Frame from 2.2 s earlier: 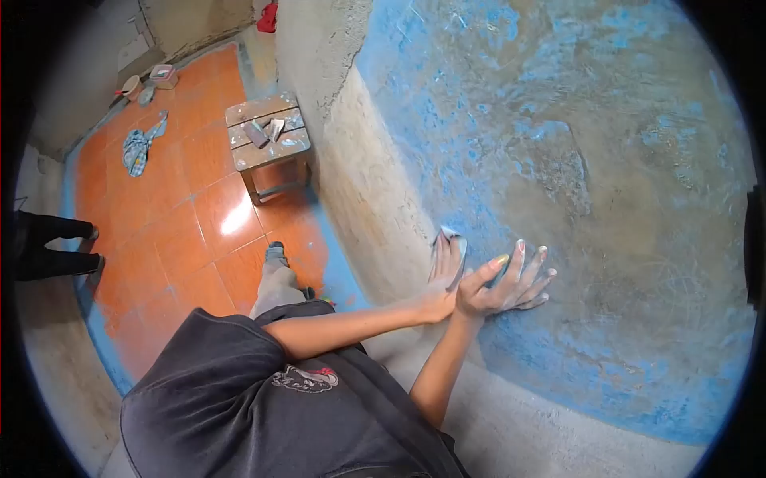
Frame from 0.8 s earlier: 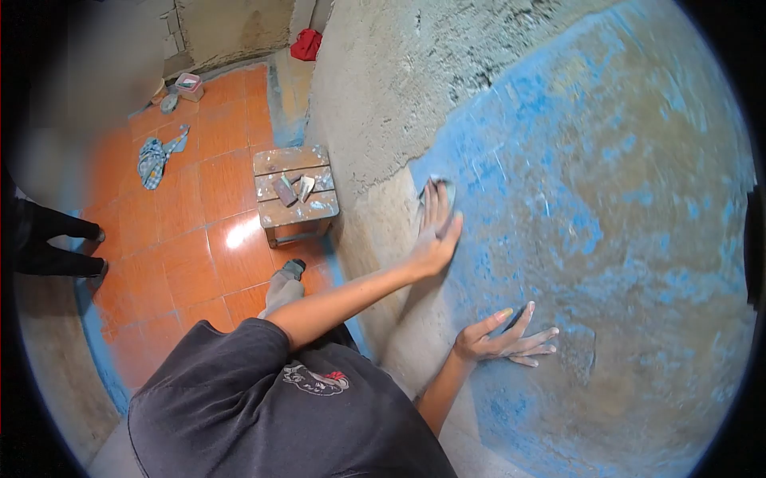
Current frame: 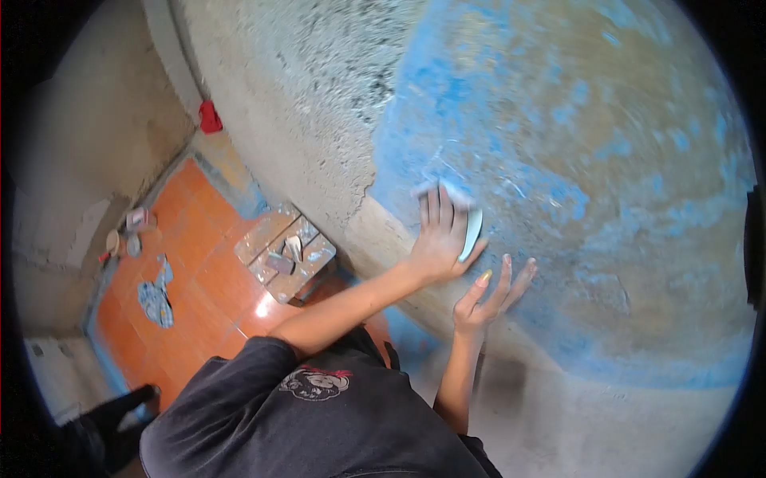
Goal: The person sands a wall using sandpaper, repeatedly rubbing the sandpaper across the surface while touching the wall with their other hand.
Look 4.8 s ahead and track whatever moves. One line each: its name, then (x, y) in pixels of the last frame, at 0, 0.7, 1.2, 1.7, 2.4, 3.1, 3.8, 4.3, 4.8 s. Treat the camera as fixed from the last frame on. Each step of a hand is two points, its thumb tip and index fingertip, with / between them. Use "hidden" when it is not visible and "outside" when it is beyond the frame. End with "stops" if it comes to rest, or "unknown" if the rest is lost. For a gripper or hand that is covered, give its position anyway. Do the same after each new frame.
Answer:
folded pale blue sandpaper: (455, 215) (535, 195) (539, 239) (493, 244) (488, 298) (514, 319) (583, 374) (565, 361) (576, 345)
left hand: (481, 243)/(461, 196) (547, 248)/(546, 181) (498, 274)/(537, 231) (472, 244)/(496, 229) (460, 238)/(498, 229) (517, 302)/(554, 300) (543, 324)/(576, 320) (544, 325)/(575, 319) (548, 329)/(577, 323)
right hand: (487, 276)/(507, 256) (499, 317)/(527, 298) (459, 272)/(502, 248) (463, 240)/(510, 238) (473, 272)/(501, 298) (499, 296)/(523, 320) (580, 360)/(584, 372) (562, 345)/(570, 359) (567, 334)/(587, 345)

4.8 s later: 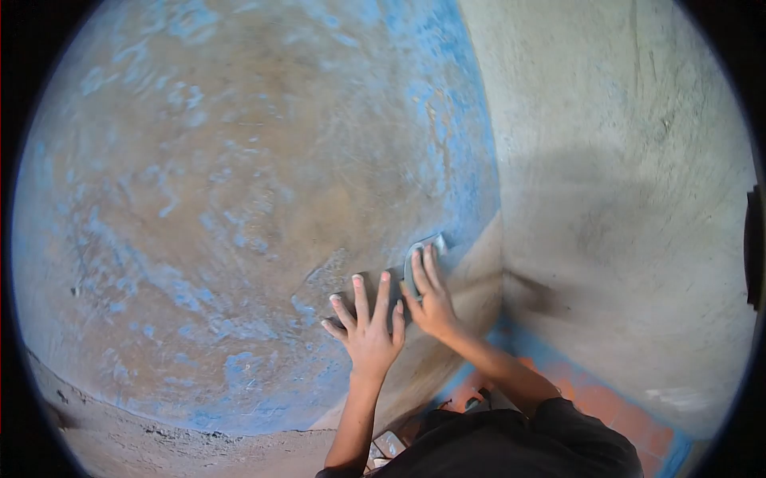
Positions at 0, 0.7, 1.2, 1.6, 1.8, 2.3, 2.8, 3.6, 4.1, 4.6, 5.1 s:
folded pale blue sandpaper: (421, 259) outside (257, 18) (171, 51) (158, 197) (92, 349) (49, 332) (128, 287) (160, 195) (281, 13) (407, 6)
left hand: (396, 307)/(385, 279) (218, 110)/(194, 50) (135, 133)/(105, 88) (135, 243)/(96, 200) (138, 301)/(101, 260) (147, 383)/(112, 370) (180, 398)/(147, 386) (180, 399)/(147, 386) (215, 362)/(166, 370) (318, 232)/(227, 224) (397, 177)/(335, 143)
right hand: (407, 277)/(422, 243) (357, 39)/(303, 11) (295, 68)/(222, 40) (224, 83)/(137, 80) (218, 172)/(142, 229) (128, 347)/(97, 377) (91, 348)/(60, 366) (160, 280)/(108, 297) (208, 230)/(131, 234) (284, 96)/(220, 63) (384, 62)/(371, 6)

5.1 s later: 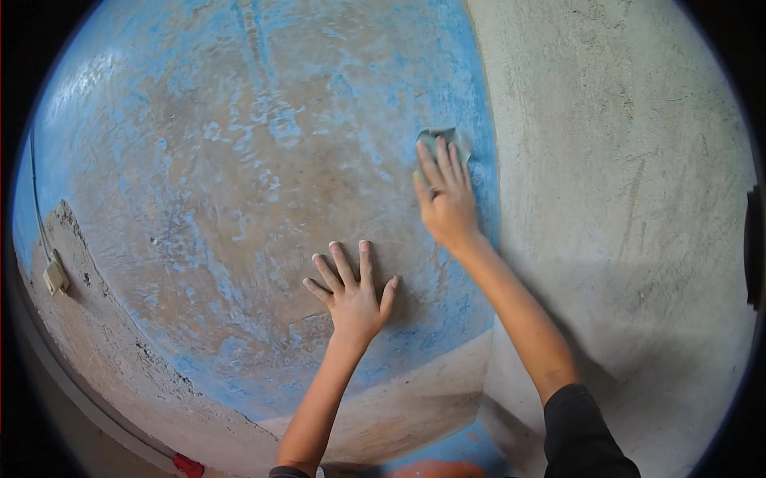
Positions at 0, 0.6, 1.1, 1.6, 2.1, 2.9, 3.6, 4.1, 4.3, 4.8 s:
folded pale blue sandpaper: (440, 153) (367, 194) (293, 186) (166, 194) (137, 300) (173, 321) (230, 274) (294, 294) (325, 305) (445, 195)
left hand: (393, 280)/(357, 243) (383, 292)/(368, 261) unknown
right hand: (412, 194)/(410, 151) (375, 228)/(348, 199) (304, 231)/(268, 195) (186, 234)/(153, 202) (155, 318)/(127, 297) (185, 343)/(160, 306) (223, 311)/(223, 263) (289, 330)/(283, 277) (325, 339)/(320, 285) (411, 239)/(441, 188)

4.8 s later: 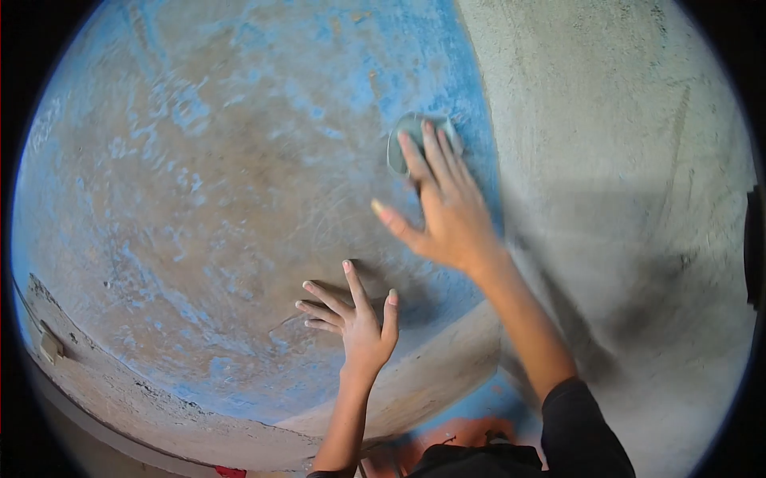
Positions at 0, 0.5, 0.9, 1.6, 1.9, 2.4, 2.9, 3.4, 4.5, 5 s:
folded pale blue sandpaper: (421, 143) (444, 158) (427, 154) (232, 272) (184, 334) (117, 347) (164, 368) (219, 374) (331, 324) (423, 253)
left hand: (392, 295)/(339, 265) (420, 279)/(364, 261) (416, 278)/(364, 261) (282, 340)/(252, 323) (236, 384)/(210, 367) (227, 403)/(207, 386) (246, 395)/(222, 380) (244, 395)/(208, 385) (297, 375)/(257, 355) (381, 327)/(339, 301)
right hand: (385, 210)/(413, 135) (405, 211)/(432, 143) (393, 220)/(409, 148) (260, 305)/(212, 270) (216, 365)/(174, 348) (138, 366)/(109, 349) (186, 391)/(155, 369) (233, 394)/(206, 361) (312, 356)/(321, 320) (393, 284)/(418, 241)

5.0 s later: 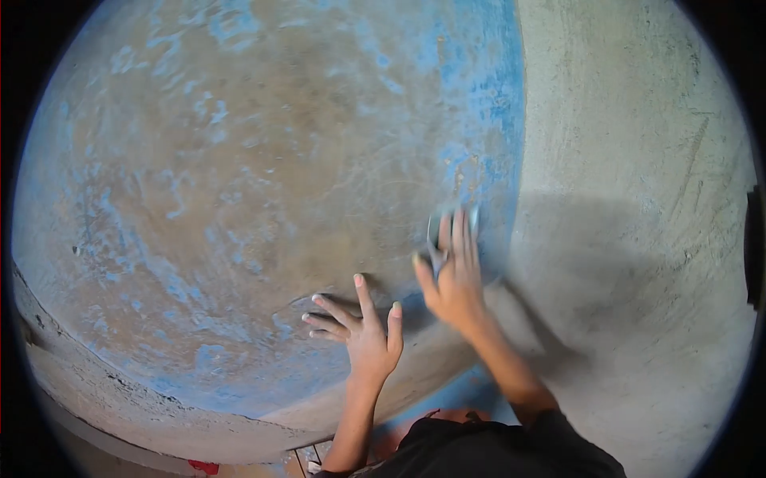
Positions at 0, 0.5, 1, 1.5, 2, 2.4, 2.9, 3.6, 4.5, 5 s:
folded pale blue sandpaper: (452, 232) (485, 167) (487, 212) (487, 200) (375, 212) (209, 358) (177, 364) (202, 371) (325, 325) (412, 246)
left hand: (397, 310)/(353, 280) (409, 283)/(369, 269) (405, 284)/(368, 270) (393, 304)/(358, 285) (303, 351)/(270, 331) (218, 397)/(192, 380) (212, 415)/(187, 399) (213, 415)/(187, 399) (263, 392)/(224, 371) (349, 347)/(301, 324)
right hand: (418, 262)/(448, 218) (452, 201)/(473, 157) (452, 243)/(480, 196) (452, 229)/(481, 182) (327, 277)/(349, 203) (219, 390)/(195, 347) (190, 393)/(162, 366) (205, 398)/(190, 363) (293, 362)/(301, 325) (383, 276)/(401, 227)

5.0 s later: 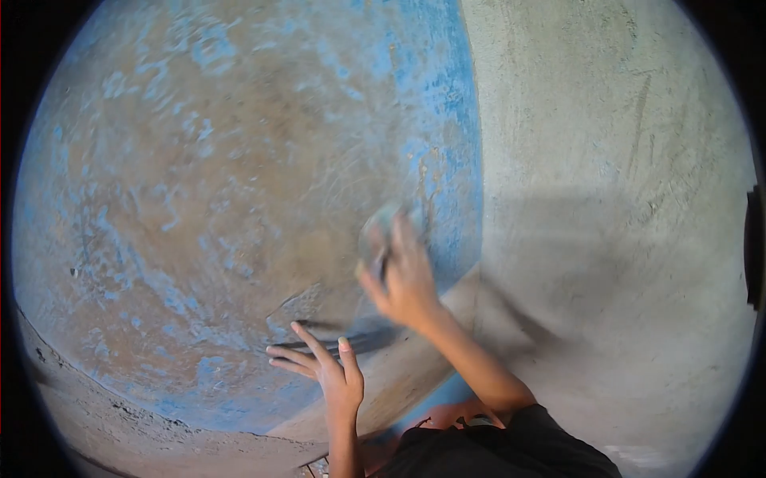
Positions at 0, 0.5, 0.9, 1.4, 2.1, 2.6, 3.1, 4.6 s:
folded pale blue sandpaper: (388, 237) (441, 160) (441, 159) (404, 154) (203, 340) (209, 363) (249, 392) (351, 339)
left hand: (342, 341)/(294, 325) (394, 295)/(350, 280) (406, 291)/(369, 273) (348, 324)/(312, 309) (237, 416)/(210, 402) unknown
right hand: (364, 268)/(375, 220) (417, 204)/(428, 159) (418, 195)/(423, 152) (375, 201)/(381, 148) (223, 374)/(185, 349) (220, 392)/(195, 367) (241, 405)/(229, 384) (318, 359)/(341, 334)

